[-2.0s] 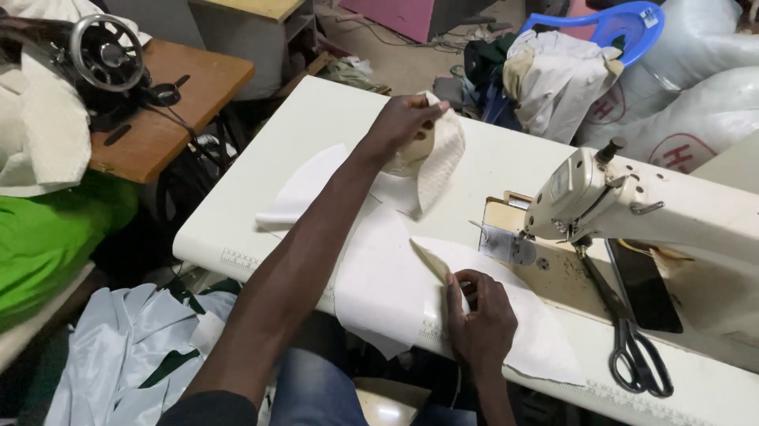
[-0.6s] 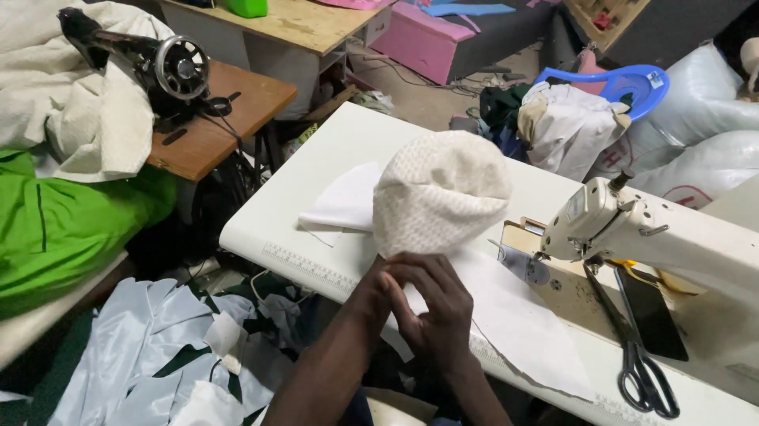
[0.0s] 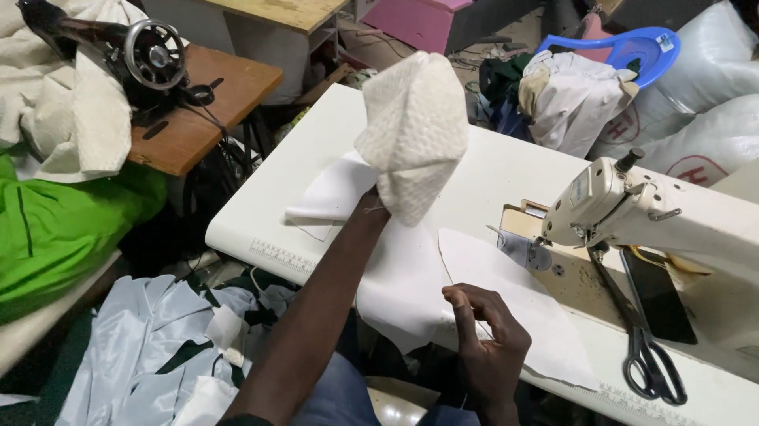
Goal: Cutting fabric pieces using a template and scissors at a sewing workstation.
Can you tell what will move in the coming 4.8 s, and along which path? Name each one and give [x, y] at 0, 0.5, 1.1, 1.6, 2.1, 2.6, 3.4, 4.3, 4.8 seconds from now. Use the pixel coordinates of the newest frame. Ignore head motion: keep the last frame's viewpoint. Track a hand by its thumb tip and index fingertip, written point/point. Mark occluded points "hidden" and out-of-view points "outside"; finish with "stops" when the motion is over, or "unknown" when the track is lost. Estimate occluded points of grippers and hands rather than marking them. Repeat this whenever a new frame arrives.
cream quilted cap piece: [413, 133] [434, 165] stops
white petal-shaped fabric panel: [397, 284] [397, 284] [397, 284] [405, 287] [443, 300] [463, 316] [486, 327] [502, 357] [512, 371]
white petal-shaped fabric panel: [517, 304] [517, 304] [511, 311] [517, 317] [478, 294] [489, 318] [498, 317] [520, 334] [525, 338]
left hand: [417, 178]/[412, 155] [409, 203]/[411, 191] [396, 221]/[385, 209] [409, 226]/[409, 223] [452, 265]/[458, 243] [474, 276]/[480, 268] [486, 271]/[489, 261] [496, 283]/[488, 275] [503, 288]/[494, 281]
right hand: [456, 296]/[448, 297] [478, 306]/[470, 306] [445, 270]/[450, 269] [450, 261]/[458, 263] [490, 273]/[490, 267] [490, 296]/[488, 286] [512, 307]/[514, 292] [506, 329]/[529, 307] [503, 332]/[543, 333]

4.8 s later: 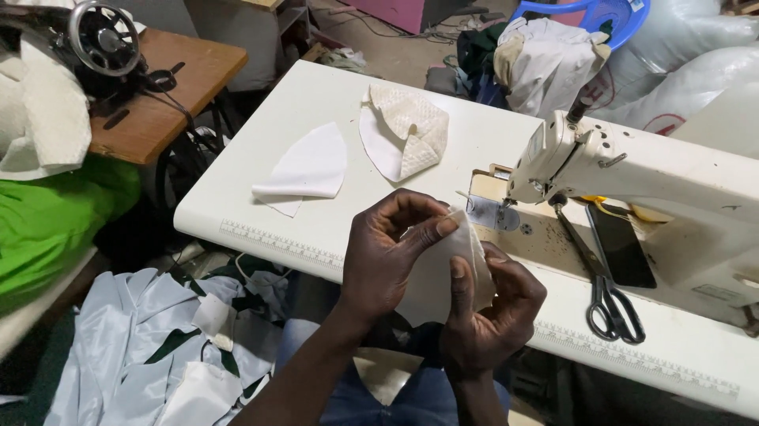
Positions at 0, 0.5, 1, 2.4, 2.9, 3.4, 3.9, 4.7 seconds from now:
white petal-shaped fabric panel: [439, 270] [436, 274] [431, 274] [415, 349] [390, 353] [421, 346] [439, 372] [462, 280]
white petal-shaped fabric panel: [480, 270] [476, 259] [467, 251] hidden hidden hidden hidden hidden
left hand: [454, 221]/[447, 217] [452, 221]/[447, 217] [448, 221]/[438, 212] [413, 300]/[402, 280] [398, 300]/[387, 281] [430, 310]/[420, 292] [454, 327]/[446, 310] [489, 220]/[496, 213]
right hand: [459, 265]/[496, 263] [462, 264]/[470, 266] [462, 265]/[463, 269] [466, 282]/[485, 258] [452, 258]/[490, 239] [502, 293]/[505, 275] [470, 342]/[468, 341] [500, 249]/[494, 241]

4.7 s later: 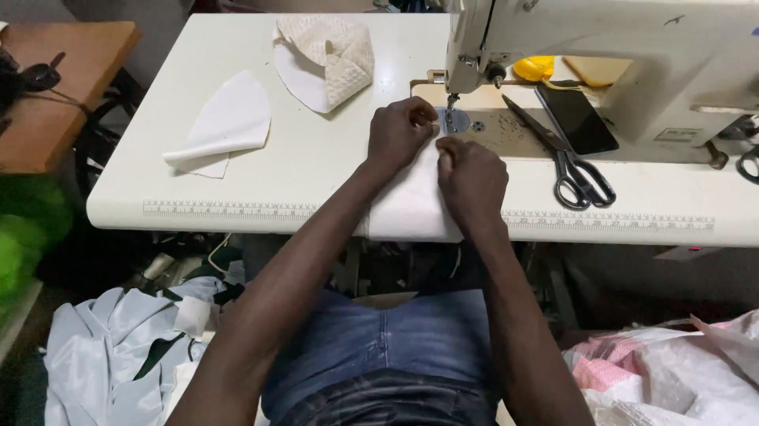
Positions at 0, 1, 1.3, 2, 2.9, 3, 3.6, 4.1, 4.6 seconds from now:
white petal-shaped fabric panel: [415, 195] [417, 196] [412, 196] [407, 192] [417, 187] [412, 186] [434, 176] [427, 175] [415, 186]
left hand: [431, 128]/[436, 116] [445, 123]/[449, 115] [443, 128]/[449, 115] [450, 121]/[452, 113] [445, 120]/[451, 114] [443, 123]/[451, 117] [444, 131]/[462, 116] [365, 194]/[354, 190] [370, 197]/[359, 198]
right hand: [446, 151]/[439, 146] [454, 152]/[450, 140] [454, 150]/[450, 140] [453, 145]/[451, 134] [455, 169]/[462, 157] [450, 192]/[461, 175] [447, 206]/[460, 188] [449, 237]/[448, 245] [429, 241]/[424, 250]

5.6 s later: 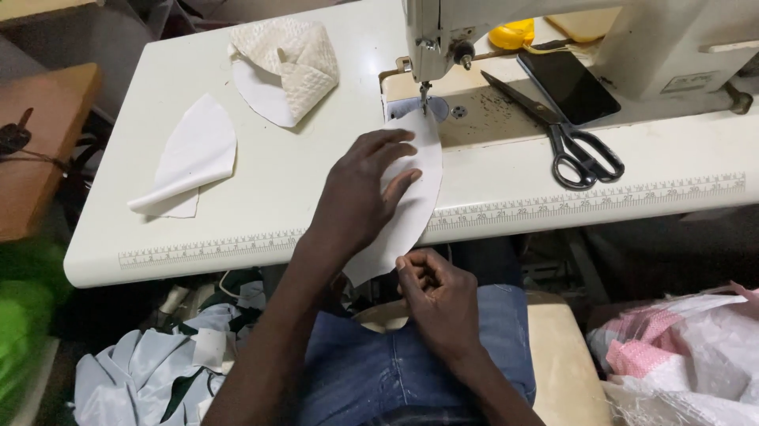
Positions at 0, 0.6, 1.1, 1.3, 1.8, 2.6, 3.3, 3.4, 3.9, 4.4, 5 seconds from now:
white petal-shaped fabric panel: [400, 199] [398, 195] [401, 180] [393, 162] [396, 175] [402, 197] [397, 210] [396, 208] [400, 205] [392, 197] [378, 189]
left hand: [417, 172]/[414, 151] [423, 160]/[423, 126] [426, 153]/[431, 121] [421, 142]/[423, 108] [423, 157]/[414, 117] [433, 163]/[424, 128] [428, 163]/[423, 130] [428, 163]/[423, 131] [426, 159]/[421, 120] [418, 157]/[419, 116] [431, 146]/[423, 101]
right hand: [398, 263]/[399, 271] [407, 258]/[407, 266] [712, 95]/[671, 130] [699, 112]/[667, 146] [715, 144]/[690, 161] [416, 250]/[418, 251] [395, 259]/[387, 286] [398, 258]/[388, 288] [407, 251]/[396, 270] [392, 245]/[382, 268] [753, 63]/outside

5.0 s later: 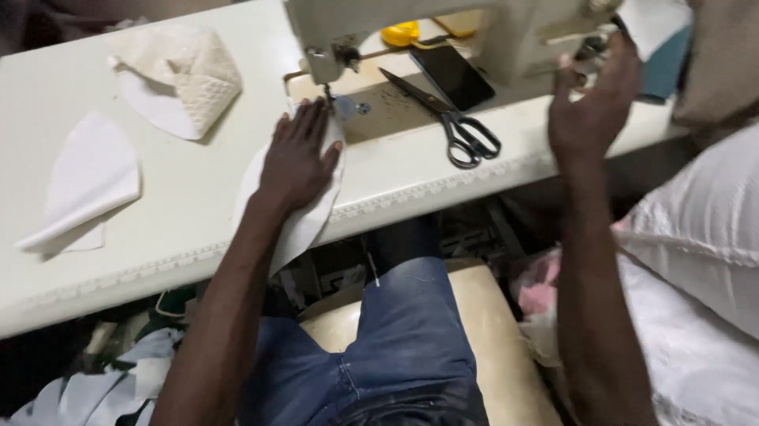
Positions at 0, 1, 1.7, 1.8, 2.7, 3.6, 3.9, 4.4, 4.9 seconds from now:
left hand: [339, 143]/[326, 102] [339, 146]/[325, 105] [336, 153]/[324, 113] [337, 151]/[324, 113] [340, 133]/[318, 96] [315, 168]/[309, 131] [314, 174]/[307, 137] [321, 144]/[315, 117] [327, 146]/[316, 108]
right hand: [569, 56]/[616, 31] [559, 84]/[561, 100] [549, 90]/[574, 40] [552, 89]/[576, 45] [563, 87]/[568, 108] [547, 151]/[546, 150] [302, 280]/[295, 262] [292, 262]/[287, 283] [287, 268]/[284, 290]

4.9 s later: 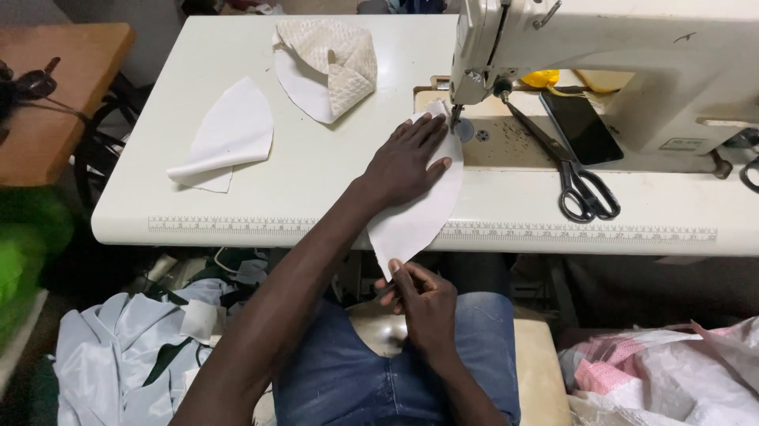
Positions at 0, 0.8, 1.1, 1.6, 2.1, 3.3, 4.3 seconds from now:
white petal-shaped fabric panel: [417, 193] [421, 186] [424, 179] [430, 166] [436, 149] [473, 120] [463, 113]
left hand: [449, 161]/[447, 124] [446, 158]/[446, 121] [450, 148]/[443, 118] [449, 136]/[439, 105] [445, 121]/[435, 89] [473, 135]/[467, 136] [456, 159]/[465, 148]
right hand: [392, 262]/[380, 281] [405, 257]/[390, 276] [415, 246]/[401, 263] [426, 227]/[417, 252] [443, 206]/[434, 231] [459, 176]/[469, 155] [467, 176]/[468, 168]

